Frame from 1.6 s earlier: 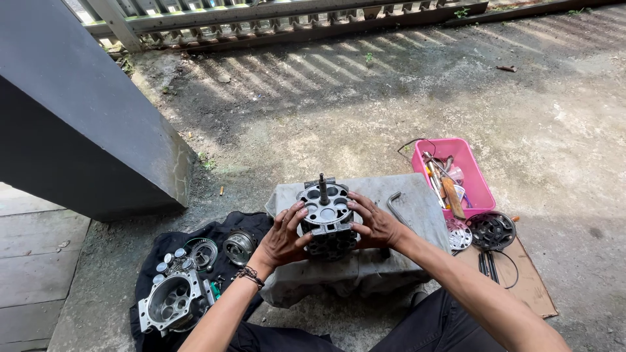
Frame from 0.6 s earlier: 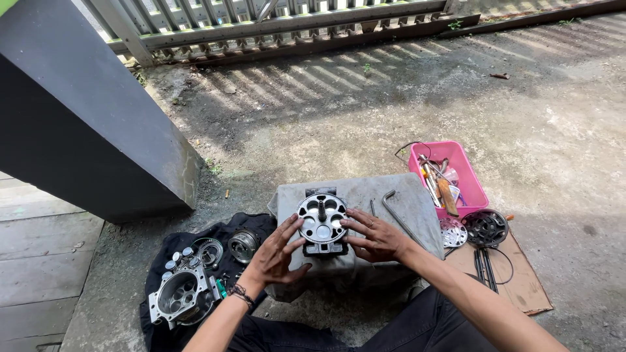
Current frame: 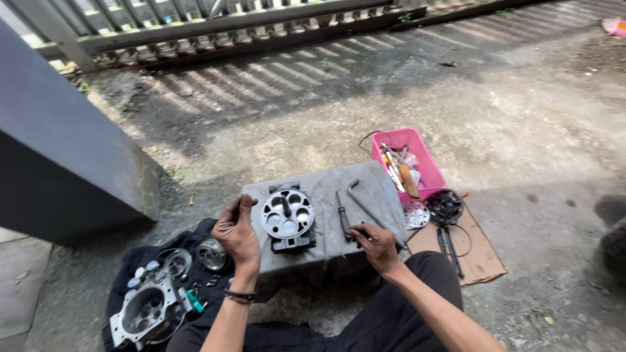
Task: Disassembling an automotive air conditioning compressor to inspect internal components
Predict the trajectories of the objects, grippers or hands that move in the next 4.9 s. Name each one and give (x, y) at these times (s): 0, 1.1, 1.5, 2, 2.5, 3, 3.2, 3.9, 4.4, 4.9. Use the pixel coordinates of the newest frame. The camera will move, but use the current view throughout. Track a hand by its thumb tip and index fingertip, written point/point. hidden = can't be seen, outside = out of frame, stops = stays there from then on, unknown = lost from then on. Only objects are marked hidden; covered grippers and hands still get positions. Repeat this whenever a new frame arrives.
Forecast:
thin black rubber O-ring: (455, 241) (455, 241) (455, 241) (455, 241) (460, 239) (465, 236) (464, 235) (475, 232) (484, 228) (471, 227)
left hand: (249, 197)/(249, 200) (302, 188)/(293, 173) (300, 190)/(294, 180) (300, 191)/(294, 180) (270, 189)/(278, 182) (269, 192)/(278, 183) (246, 199)/(263, 187) (269, 208)/(265, 193) (273, 210)/(272, 194) (274, 211)/(273, 196)
right hand: (352, 229)/(349, 232) (421, 221)/(430, 225) (416, 225)/(427, 231) (422, 219)/(424, 226) (470, 239)/(479, 243) (485, 235)/(487, 240) (486, 233)/(488, 236) (502, 230)/(505, 235) (505, 220)/(508, 222) (488, 226)/(490, 227)

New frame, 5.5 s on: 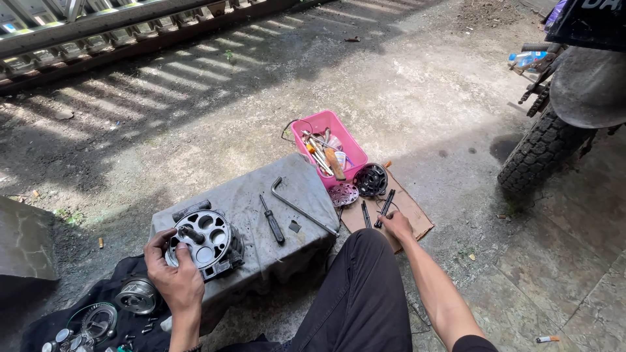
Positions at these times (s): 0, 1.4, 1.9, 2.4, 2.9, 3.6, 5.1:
bunch of long black bolts: (385, 208) (394, 212) (393, 212) (392, 213) (391, 213) (382, 223) (382, 223)
left hand: (182, 245)/(176, 232) (182, 246)/(176, 231) (183, 247)/(176, 232) (182, 247)/(175, 231) (181, 249)/(173, 232) (194, 251)/(181, 229) (235, 281)/(203, 227)
right hand: (379, 216)/(389, 219) (383, 229)/(393, 234) (385, 232)/(394, 234) (383, 230)/(393, 232) (378, 231)/(391, 235) (381, 231)/(391, 229) (374, 191)/(377, 182)

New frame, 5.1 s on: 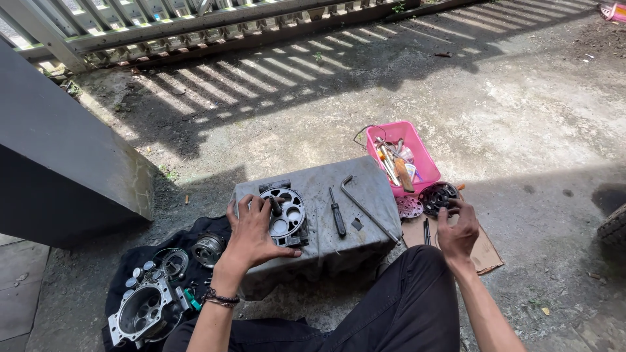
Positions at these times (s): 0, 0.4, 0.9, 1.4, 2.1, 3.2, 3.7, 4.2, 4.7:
left hand: (297, 256)/(281, 201) (289, 252)/(279, 203) (296, 249)/(275, 192) (297, 250)/(270, 180) (299, 246)/(271, 191) stops
right hand: (445, 208)/(450, 199) (350, 215)/(354, 205) (291, 241)/(293, 198) (286, 255)/(299, 200) (285, 249)/(300, 202) stops

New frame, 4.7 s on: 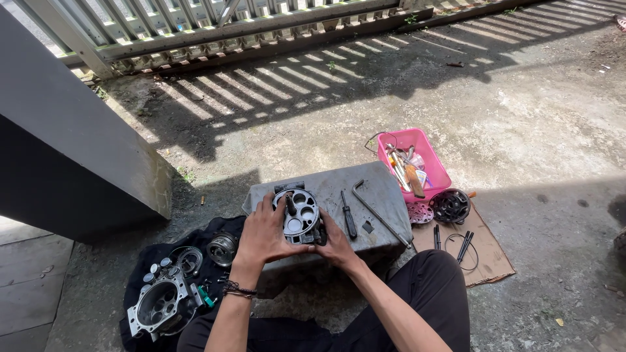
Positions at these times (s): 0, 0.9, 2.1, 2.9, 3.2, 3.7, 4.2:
left hand: (311, 248)/(288, 194) (311, 248)/(267, 196) (305, 246)/(274, 205) (317, 243)/(275, 209) (308, 240)/(275, 210) (303, 252)/(271, 230) (360, 293)/(348, 281)
right hand: (300, 249)/(313, 206) (300, 244)/(313, 203) (308, 238)/(313, 200) (315, 237)/(315, 199) (316, 237)/(317, 199) (329, 238)/(329, 211) (467, 209)/(490, 207)

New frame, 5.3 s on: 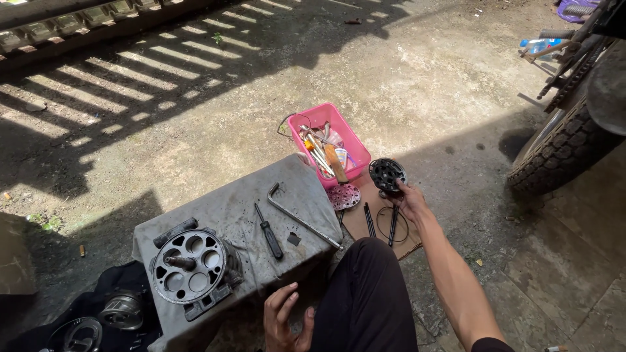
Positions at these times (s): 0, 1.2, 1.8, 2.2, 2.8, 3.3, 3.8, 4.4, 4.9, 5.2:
round compressor front cover with hub: (387, 176) (336, 191) (307, 209) (288, 214) (275, 220) (262, 221) (255, 202) (260, 211) stops
black perforated gasket plate: hidden (359, 180) (330, 190) (312, 199) (294, 216) stops
small metal seal ring: hidden (374, 200) (374, 200) (374, 200) (374, 200) (374, 200) (374, 200) (379, 195) (381, 192) (382, 191)
left hand: (310, 309)/(296, 292) (324, 212)/(307, 189) (318, 222)/(296, 202) (299, 229)/(274, 210) (281, 223)/(258, 210) (265, 213)/(245, 205) (259, 198)/(241, 195) (259, 203)/(242, 202) stops
right hand: (399, 181)/(393, 182) (359, 203)/(348, 206) (321, 215)/(306, 223) (304, 217)/(288, 225) (287, 222)/(269, 230) (291, 229)/(271, 234) (315, 246)/(295, 255) (362, 180)/(373, 183) (379, 187)/(388, 183) (380, 196)/(382, 187)

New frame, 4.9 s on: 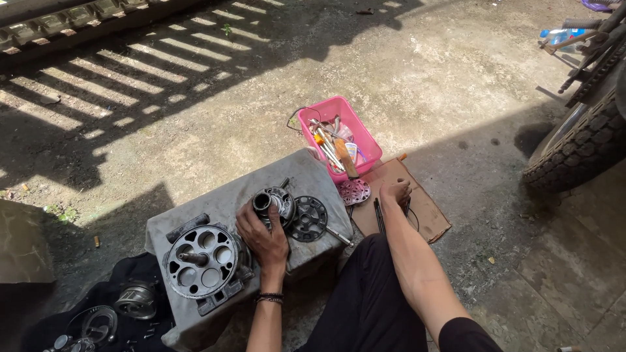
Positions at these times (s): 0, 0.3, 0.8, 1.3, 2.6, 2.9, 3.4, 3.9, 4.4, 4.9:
round compressor front cover with hub: (274, 206) (273, 206) (273, 207) (269, 208) (261, 219) stops
small metal seal ring: (392, 191) (393, 189) (391, 183) (352, 191) (276, 257) (277, 262) (321, 210) (324, 206) (312, 201) (312, 200)
left hand: (274, 204)/(256, 197) (274, 203)/(254, 197) (270, 204)/(254, 196) (284, 213)/(254, 200) (275, 246)/(286, 241) (280, 250)/(286, 244) (249, 296)/(214, 281) (236, 291)/(175, 247) (240, 289)/(185, 255) (241, 288)/(188, 258)
right hand: (389, 184)/(398, 181) (390, 194)/(392, 184) (390, 181)/(392, 179) (355, 184)/(356, 180) (291, 231)/(291, 224) (293, 236)/(292, 226) (324, 200)/(324, 193) (321, 194)/(321, 186) (310, 190)/(311, 185) (308, 190)/(312, 185)

